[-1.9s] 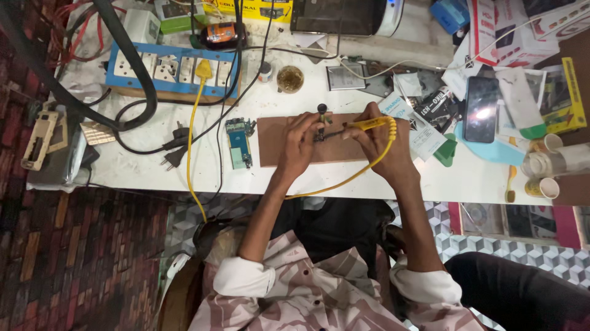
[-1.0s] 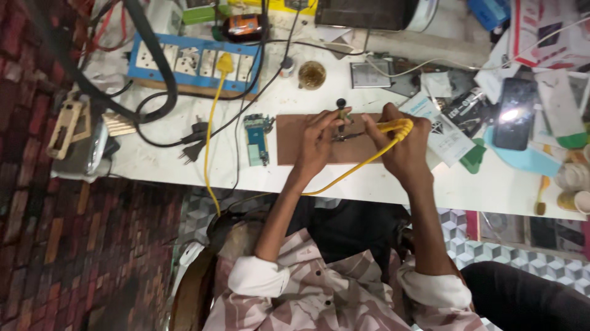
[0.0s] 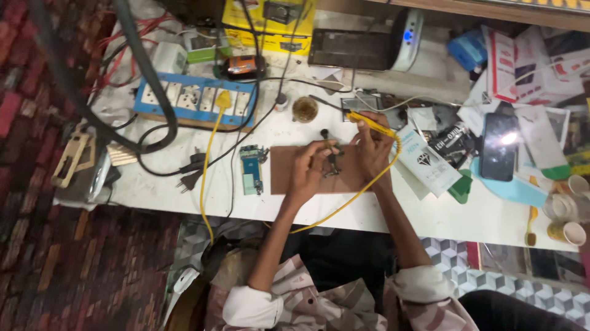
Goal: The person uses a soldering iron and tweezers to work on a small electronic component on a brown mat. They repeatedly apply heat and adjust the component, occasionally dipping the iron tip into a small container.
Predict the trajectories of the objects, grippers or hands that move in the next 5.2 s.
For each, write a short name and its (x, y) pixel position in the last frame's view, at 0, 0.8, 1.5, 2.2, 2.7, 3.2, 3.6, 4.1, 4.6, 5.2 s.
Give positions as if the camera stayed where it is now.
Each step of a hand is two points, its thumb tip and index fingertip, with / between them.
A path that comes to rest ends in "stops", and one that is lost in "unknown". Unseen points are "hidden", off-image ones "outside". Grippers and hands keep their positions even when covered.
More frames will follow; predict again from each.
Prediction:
yellow soldering iron: (358, 118) (366, 119) (360, 119) (348, 134) (345, 134) (390, 136) (422, 161) (408, 160) (405, 144) (414, 147)
green and black precision screwdriver: (328, 146) (330, 145) (296, 141) (298, 144) (294, 134) (299, 132) (311, 137) (324, 145) (323, 141) (318, 139)
left hand: (326, 151)/(333, 144) (327, 151)/(332, 145) (288, 141)/(295, 131) (292, 145)/(297, 136) (290, 132)/(295, 125) (292, 128)/(294, 125) (302, 132)/(311, 124) (324, 144)/(330, 141) (324, 143)/(329, 138) (317, 139)/(323, 133)
right hand: (360, 122)/(361, 116) (364, 121)/(366, 113) (360, 123)/(362, 114) (342, 140)/(342, 131) (349, 145)/(342, 133) (384, 146)/(392, 135) (448, 161)/(429, 172) (440, 149)/(420, 159) (429, 141)/(411, 151) (422, 153)/(416, 141)

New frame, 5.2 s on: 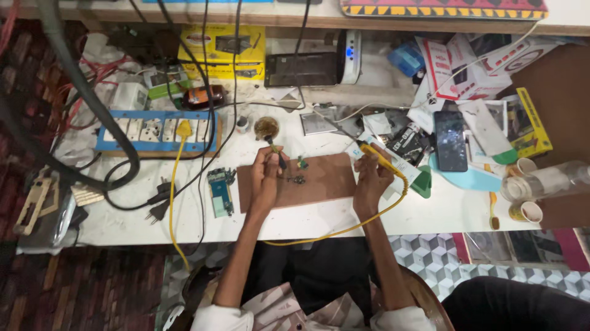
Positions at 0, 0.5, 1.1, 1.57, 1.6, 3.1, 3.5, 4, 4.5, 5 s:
yellow soldering iron: (369, 150) (359, 158) (361, 165) (362, 170) (363, 169) (360, 167) (354, 163) (333, 154) (333, 163) (320, 169)
green and black precision screwdriver: (277, 154) (282, 160) (282, 155) (292, 162) (293, 160) (298, 167) (298, 166) (297, 165) (298, 163) (297, 170)
left hand: (276, 155)/(282, 149) (281, 156)/(287, 151) (276, 154)/(284, 149) (292, 163)/(296, 159) (293, 163)/(296, 159) (289, 172)/(297, 163) (293, 173)/(298, 164) (293, 172)/(300, 168) (291, 171)/(297, 166) (289, 178)/(291, 174)
right hand: (376, 153)/(371, 144) (372, 156)/(359, 159) (376, 156)/(364, 163) (378, 159)/(368, 166) (378, 159)/(368, 166) (373, 158)/(365, 165) (365, 148)/(357, 161) (321, 157)/(329, 161) (331, 175)/(316, 167) (317, 178)/(317, 169)

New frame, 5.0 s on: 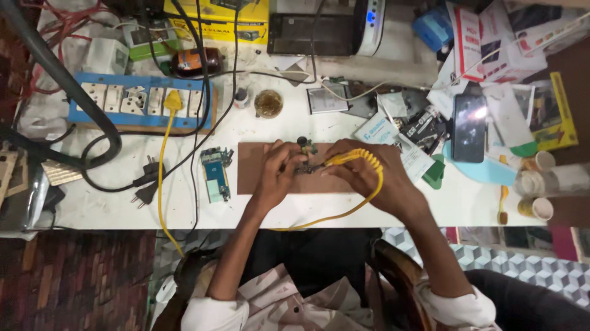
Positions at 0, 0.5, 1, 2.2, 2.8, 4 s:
yellow soldering iron: (336, 161) (346, 150) (344, 160) (358, 160) (381, 161) (318, 120)
green and black precision screwdriver: (304, 152) (309, 146) (307, 155) (305, 142) (303, 137) (302, 145)
left hand: (295, 161)/(298, 155) (302, 151)/(304, 149) (303, 156)/(302, 155) (302, 154)/(303, 150) (300, 150)/(298, 149) (303, 148)/(302, 144)
right hand: (332, 172)/(332, 161) (332, 159)/(337, 150) (332, 169)/(334, 160) (355, 173)/(345, 160) (375, 161)/(373, 157) (315, 125)/(310, 113)

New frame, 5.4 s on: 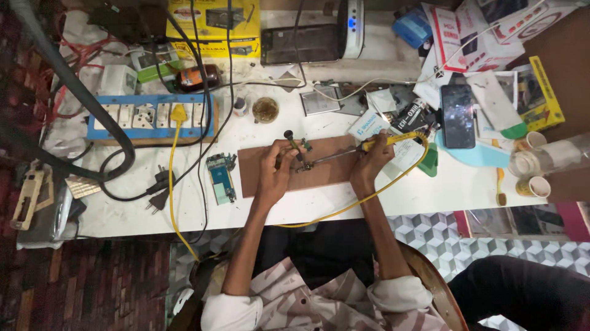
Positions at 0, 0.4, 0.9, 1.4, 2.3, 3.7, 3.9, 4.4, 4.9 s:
yellow soldering iron: (371, 144) (366, 143) (364, 146) (359, 143) (332, 145) (331, 152) (331, 152) (359, 144) (323, 126)
small dark electronic component: (304, 167) (304, 167) (304, 167) (304, 167) (304, 167) (304, 167) (304, 167) (306, 164) (317, 174)
right hand: (387, 131)/(375, 140) (380, 132)/(368, 141) (382, 132)/(369, 140) (374, 128)/(364, 139) (324, 155)/(313, 146) (319, 155)/(330, 154) (321, 152)/(331, 154) (358, 149)/(358, 141) (323, 129)/(321, 124)

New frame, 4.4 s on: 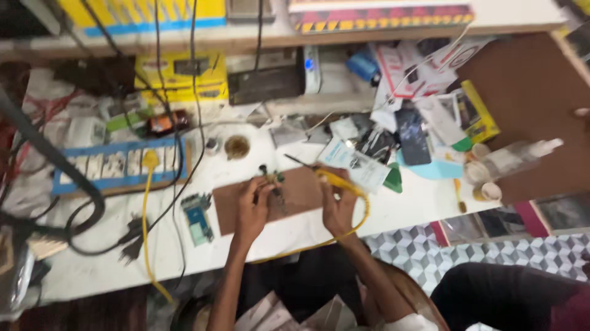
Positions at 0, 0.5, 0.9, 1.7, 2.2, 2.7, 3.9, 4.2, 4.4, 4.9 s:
yellow soldering iron: (326, 175) (292, 160) (297, 160) (289, 166) (278, 167) (279, 164) (295, 153) (294, 155) stops
green and black precision screwdriver: (270, 179) (270, 185) (264, 182) (255, 183) (247, 180) (244, 181) (257, 182) (252, 184) (254, 184) (260, 183)
left hand: (270, 187)/(273, 182) (267, 187)/(271, 180) (264, 183)/(266, 178) (254, 184)/(258, 177) (242, 183)/(246, 175) (236, 180)/(242, 173) (256, 184)/(257, 182) (252, 188)/(251, 180) (253, 183)/(255, 173) (260, 187)/(265, 183)
right hand: (326, 179)/(325, 172) (292, 164)/(290, 158) (292, 163)/(291, 156) (287, 165)/(283, 158) (277, 173)/(270, 164) (281, 171)/(273, 161) (294, 161)/(290, 150) (294, 163)/(288, 152) (293, 161)/(288, 150) (290, 163)/(284, 154)

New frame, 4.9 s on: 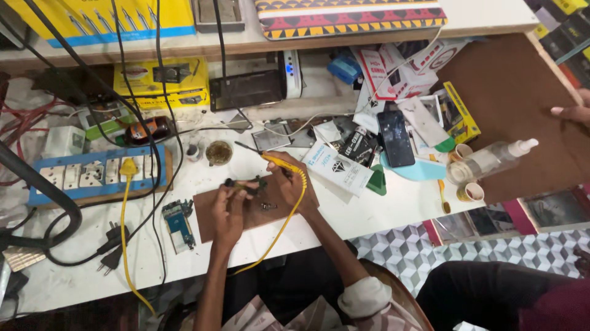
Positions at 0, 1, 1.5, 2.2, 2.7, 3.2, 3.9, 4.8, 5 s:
yellow soldering iron: (273, 159) (266, 165) (271, 163) (263, 162) (273, 160) (330, 184) (314, 179) stops
green and black precision screwdriver: (242, 187) (255, 188) (255, 190) (242, 186) (233, 181) (240, 184) (240, 187) (248, 184) (248, 182)
left hand: (243, 191)/(248, 186) (254, 194)/(255, 186) (256, 194)/(254, 189) (244, 189)/(247, 180) (234, 183)/(235, 176) (241, 186)/(244, 179) (238, 188)/(243, 180) (246, 189)/(249, 182) (248, 188)/(250, 182)
right hand: (271, 166)/(266, 157) (268, 170)/(261, 160) (271, 168)/(267, 157) (267, 167)/(260, 159) (275, 165)/(270, 157) (349, 174)/(336, 181) (315, 169)/(314, 174) (318, 164)/(313, 173) (316, 166)/(313, 169)

